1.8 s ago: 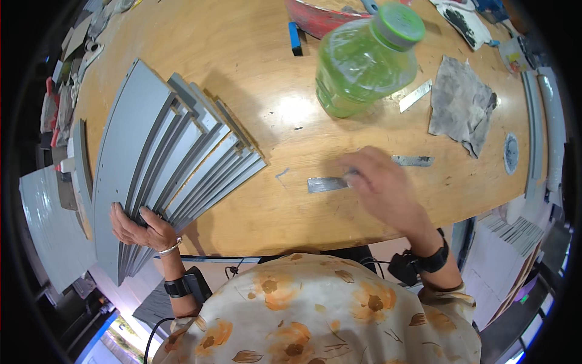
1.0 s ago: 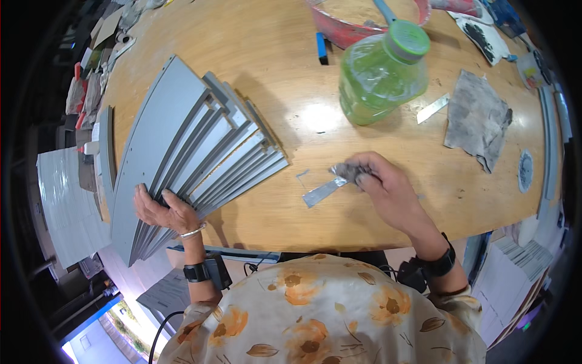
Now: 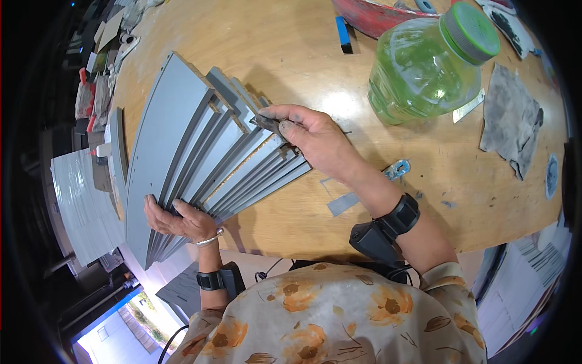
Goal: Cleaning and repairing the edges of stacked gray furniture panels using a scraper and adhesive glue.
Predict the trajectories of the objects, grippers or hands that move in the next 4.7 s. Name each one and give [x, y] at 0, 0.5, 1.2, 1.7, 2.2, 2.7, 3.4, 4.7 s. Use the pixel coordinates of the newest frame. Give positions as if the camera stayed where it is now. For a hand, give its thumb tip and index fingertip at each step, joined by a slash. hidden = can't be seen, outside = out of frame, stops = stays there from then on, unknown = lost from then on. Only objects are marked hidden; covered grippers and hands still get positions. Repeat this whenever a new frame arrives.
narrow scraper blade with wrapped grip: [272, 126] [274, 125] [273, 128] [276, 124] [281, 123] [293, 110] [273, 119] [278, 124]
left hand: [176, 201]/[148, 196] [187, 201]/[153, 195] [224, 200]/[163, 189] [225, 200]/[163, 188] [223, 193]/[167, 184] [221, 189]/[163, 182] unknown
right hand: [280, 126]/[261, 116] [284, 125]/[262, 116] [284, 131]/[263, 118] [289, 133]/[268, 114] [292, 134]/[270, 114] [299, 119]/[285, 103] [285, 121]/[262, 108] [289, 133]/[270, 116]

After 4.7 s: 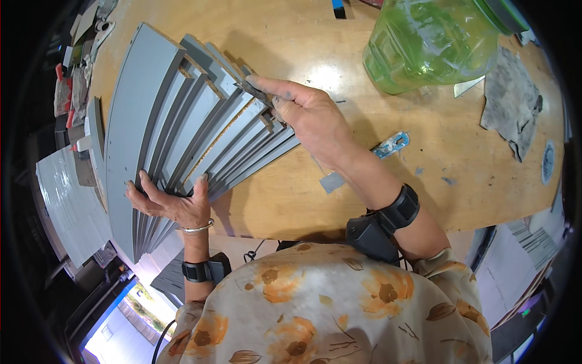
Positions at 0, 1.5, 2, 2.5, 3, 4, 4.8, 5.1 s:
putty knife with blue handle: [380, 152] [380, 152] [351, 169] [293, 106] [290, 115] [288, 99] [274, 104] [269, 115]
narrow scraper blade with wrapped grip: [260, 95] [332, 109] [363, 92] stops
right hand: [273, 104]/[251, 87] [329, 125]/[330, 107] [365, 170]/[349, 150] [306, 109]/[287, 89] [300, 129]/[282, 100] [306, 116]/[289, 87] [317, 110]/[285, 80] [309, 121]/[277, 93]

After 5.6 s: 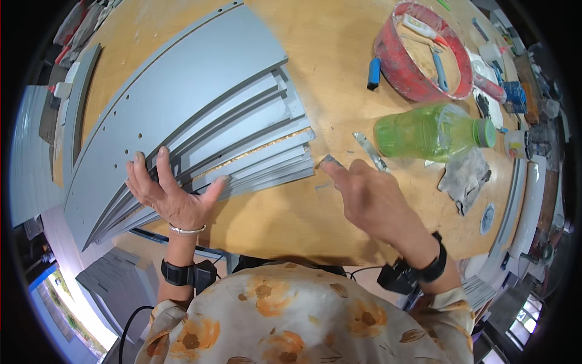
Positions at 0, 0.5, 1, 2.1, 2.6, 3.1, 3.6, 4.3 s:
putty knife with blue handle: [332, 164] [341, 151] [328, 153] [317, 133] [346, 127] [337, 142] [338, 136] [345, 133]
right hand: [350, 178]/[331, 153] [343, 160]/[332, 131] [334, 164]/[324, 138] [352, 155]/[327, 129] [362, 146]/[345, 121] [342, 156]/[336, 126] [346, 157]/[336, 126] [360, 153]/[343, 127]

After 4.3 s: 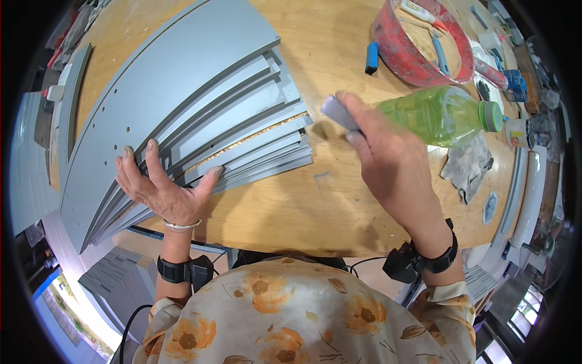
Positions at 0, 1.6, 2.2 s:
putty knife with blue handle: [345, 117] [315, 112] [316, 110]
right hand: [360, 138]/[342, 112] [336, 114]/[322, 109] [339, 112]/[321, 106]

